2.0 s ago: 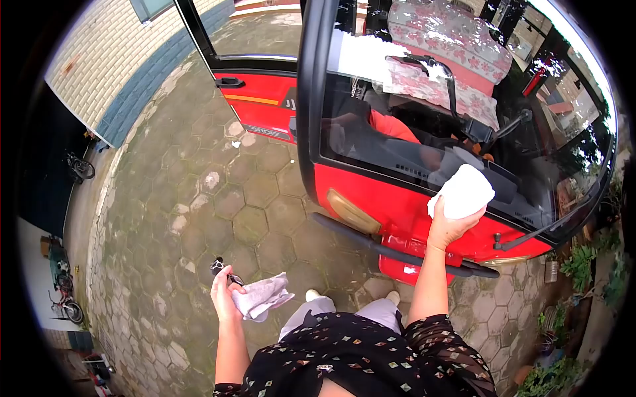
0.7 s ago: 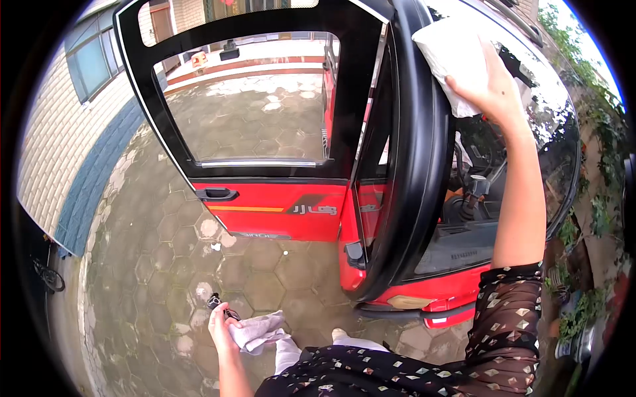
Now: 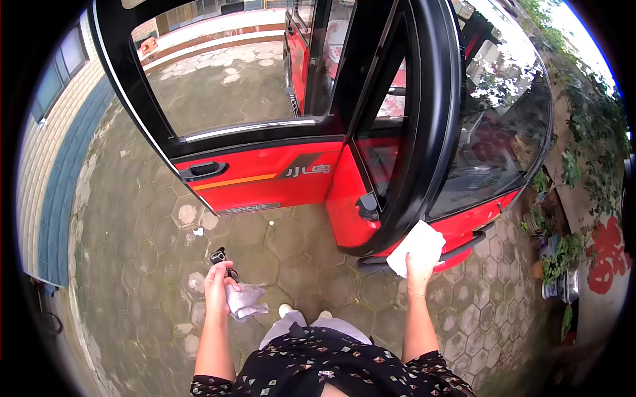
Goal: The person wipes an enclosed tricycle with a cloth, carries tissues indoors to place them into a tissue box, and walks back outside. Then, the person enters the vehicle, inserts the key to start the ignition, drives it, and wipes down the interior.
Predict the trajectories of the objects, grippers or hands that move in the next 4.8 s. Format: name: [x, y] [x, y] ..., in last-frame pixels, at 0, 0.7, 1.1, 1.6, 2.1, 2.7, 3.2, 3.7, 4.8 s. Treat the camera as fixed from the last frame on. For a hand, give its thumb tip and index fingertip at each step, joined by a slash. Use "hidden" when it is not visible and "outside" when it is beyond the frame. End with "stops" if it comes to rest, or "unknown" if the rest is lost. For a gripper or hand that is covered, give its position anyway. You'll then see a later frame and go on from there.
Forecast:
white tissue roll: [417, 249] [392, 131] [372, 32] [353, 86] [345, 142] [261, 185] [220, 192] stops
pale lilac cloth: [244, 301] [247, 297] [194, 253] [182, 229] [170, 234] [170, 237] [199, 232] [200, 237] [194, 238]
bunch of keys with black fob: [223, 261] [220, 259] [175, 220] [166, 199] [154, 206] [156, 203] [199, 190] hidden hidden
left hand: [222, 265]/[228, 264] [221, 263]/[228, 261] [174, 222]/[181, 221] [163, 201]/[170, 201] [152, 208]/[158, 207] [158, 207]/[164, 206] [197, 198]/[211, 198] [198, 195]/[220, 203] [189, 195]/[218, 199]
right hand: [408, 256]/[443, 248] [397, 156]/[418, 99] [381, 49]/[378, 4] [363, 113]/[351, 72] [353, 166]/[341, 131] [258, 189]/[275, 165] [235, 183]/[215, 184] [237, 195]/[232, 197] [245, 178]/[240, 175]

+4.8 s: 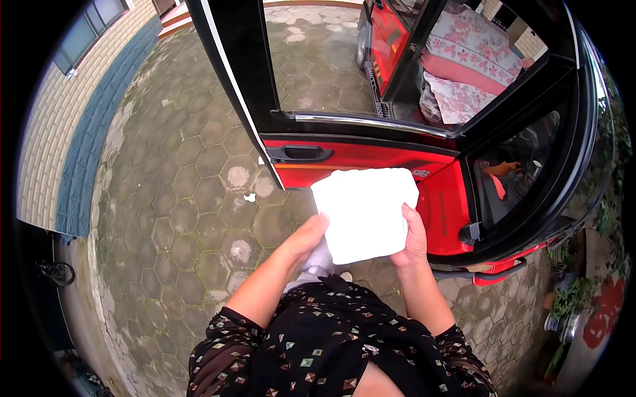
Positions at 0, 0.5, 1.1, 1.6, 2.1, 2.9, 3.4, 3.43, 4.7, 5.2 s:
white tissue roll: [364, 215] [363, 210] [367, 233] [359, 232] [356, 249] [269, 239] [162, 208] [158, 206] [167, 55] [183, 21]
pale lilac cloth: [318, 259] [324, 259] [325, 259] [322, 258] [313, 271] [264, 280] [234, 248] [229, 246] [185, 124] [195, 79]
crumpled piece of white tissue: hidden hidden hidden [431, 199] [378, 265] [373, 224] [245, 208] [233, 204] hidden hidden
left hand: [324, 209]/[345, 210] [331, 218]/[350, 208] [345, 225]/[359, 227] [348, 229]/[357, 224] [344, 256]/[355, 231] [236, 246]/[264, 226] [140, 222]/[164, 205] [136, 219]/[160, 203] [159, 60]/[169, 71] [175, 24]/[191, 29]
right hand: [405, 206]/[388, 193] [395, 203]/[377, 194] [386, 205]/[363, 203] [446, 199]/[435, 189] [387, 283]/[377, 248] [384, 216]/[371, 212] [248, 206]/[237, 200] [234, 202]/[225, 196] [163, 64]/[177, 47] [179, 31]/[187, 16]

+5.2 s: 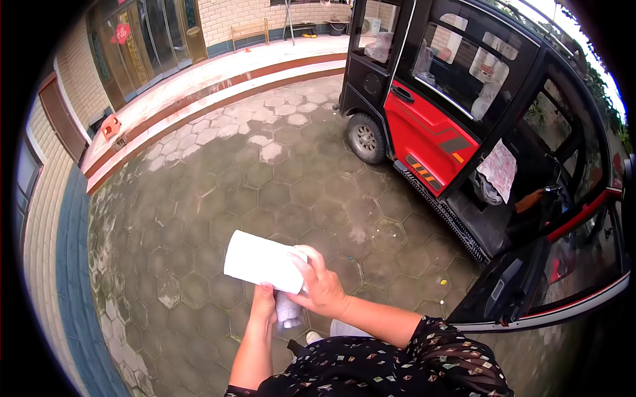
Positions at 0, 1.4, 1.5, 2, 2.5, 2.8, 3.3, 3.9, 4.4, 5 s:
white tissue roll: [264, 262] [361, 115] [380, 121] [439, 151] [482, 151] [494, 156] [511, 165] [496, 139] [441, 115] [423, 164]
pale lilac cloth: [288, 310] [329, 203] [348, 215] [438, 259] [483, 241] [496, 234] [550, 226] stops
bunch of keys with black fob: hidden hidden hidden hidden hidden hidden hidden hidden [467, 119] [491, 177]
crumpled piece of white tissue: hidden [368, 168] [392, 179] [477, 220] [513, 202] [529, 202] [550, 199] [515, 160] [457, 147] [494, 192]
left hand: [262, 283]/[279, 263] [344, 107]/[372, 124] [364, 110]/[391, 130] [431, 141]/[439, 159] [480, 143]/[479, 158] [492, 147]/[491, 160] [512, 159]/[507, 169] [497, 134]/[501, 143] [442, 114]/[440, 115] [428, 165]/[418, 168]
right hand: [292, 296]/[293, 256] [357, 163]/[359, 163] [379, 172]/[380, 172] [475, 210]/[475, 213] [515, 197]/[516, 199] [529, 196]/[530, 198] [551, 195]/[552, 195] [512, 157]/[506, 148] [448, 140]/[442, 144] [488, 184]/[485, 187]

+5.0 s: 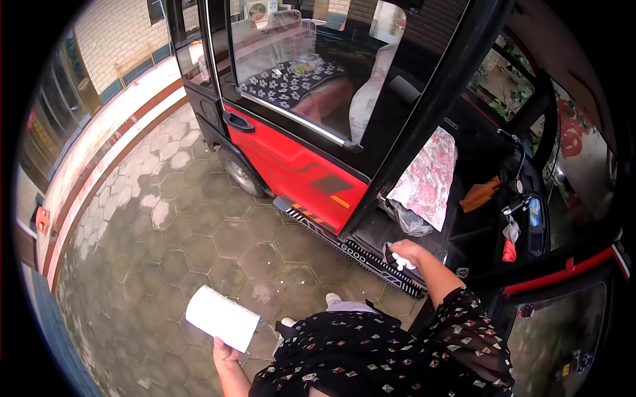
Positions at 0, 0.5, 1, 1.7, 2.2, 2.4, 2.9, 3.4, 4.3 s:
white tissue roll: [223, 318] [249, 289] [208, 347] [100, 299] [65, 305] [57, 312] hidden hidden hidden
bunch of keys with black fob: [388, 253] [410, 192] hidden hidden hidden hidden hidden hidden hidden
crumpled piece of white tissue: [402, 261] [392, 240] [226, 331] [115, 300] [69, 290] [72, 272] [52, 258] [40, 250] hidden
left hand: [215, 340]/[228, 311] [244, 314]/[255, 285] [205, 370]/[207, 335] [103, 318]/[101, 315] [65, 314]/[70, 315] [58, 324]/[59, 315] unknown
right hand: [390, 251]/[386, 255] [378, 236]/[372, 233] [207, 337]/[204, 328] [101, 295]/[107, 291] [65, 296]/[67, 295] [70, 279]/[72, 279] [109, 212]/[111, 213] [39, 247]/[39, 249] unknown

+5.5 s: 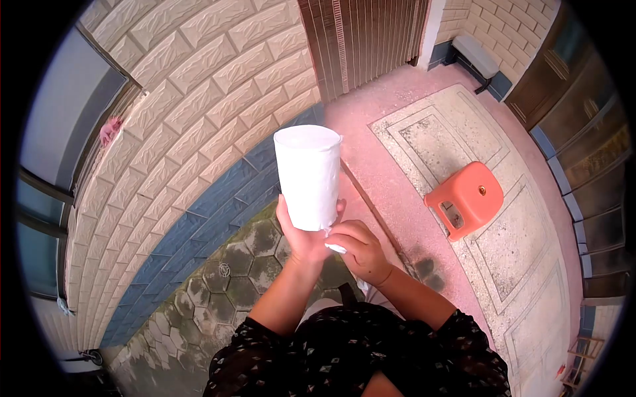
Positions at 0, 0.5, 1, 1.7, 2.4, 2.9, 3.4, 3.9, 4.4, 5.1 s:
white tissue roll: [308, 178] [276, 118] [257, 86] [279, 67] [344, 39] [362, 15] outside outside outside outside
crumpled piece of white tissue: [335, 245] [384, 57] hidden hidden hidden hidden hidden hidden hidden outside
red-edged bamboo door curtain: [363, 42] [363, 42] outside outside [457, 8] outside outside outside hidden hidden
left hand: [282, 193]/[317, 179] [250, 128]/[272, 120] [235, 85]/[252, 90] [258, 66]/[274, 71] [327, 33]/[341, 42] [352, 12]/[358, 19] outside/[324, 1] outside outside outside
right hand: [342, 248]/[333, 242] [373, 53]/[377, 57] outside [341, 7]/[337, 4] [538, 17]/[540, 17] [445, 25]/[448, 27] [418, 19]/[419, 23] outside outside outside

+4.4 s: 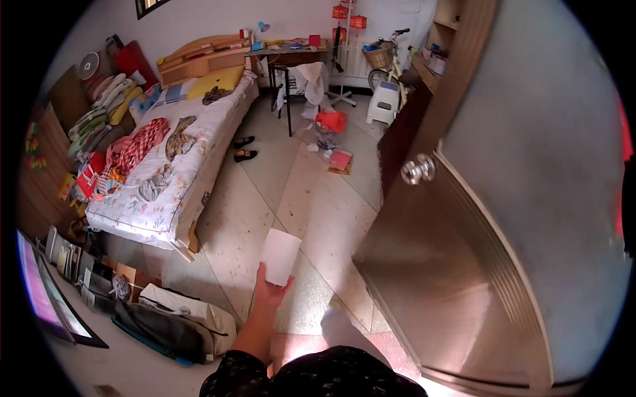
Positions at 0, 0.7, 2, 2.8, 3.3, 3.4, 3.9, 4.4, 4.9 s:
white tissue roll: [279, 257] [266, 136] [244, 60] [265, 42] [293, 34] [299, 30] [315, 32] stops
crumpled piece of white tissue: hidden [284, 146] [255, 58] [262, 45] hidden hidden hidden hidden hidden
left hand: [261, 264]/[275, 262] [247, 139]/[265, 138] [237, 60]/[242, 65] [262, 42]/[262, 45] [281, 36]/[285, 39] [283, 38]/[285, 40] [285, 38]/[286, 39] [289, 37]/[290, 38] [292, 41]/[295, 39]
right hand: [425, 378]/[423, 382] [271, 141]/[273, 141] [254, 55]/[252, 57] [262, 42]/[267, 45] [289, 35]/[294, 36] [295, 30]/[301, 31] [312, 32]/[319, 32] [311, 34]/[317, 35] [306, 37]/[306, 34]

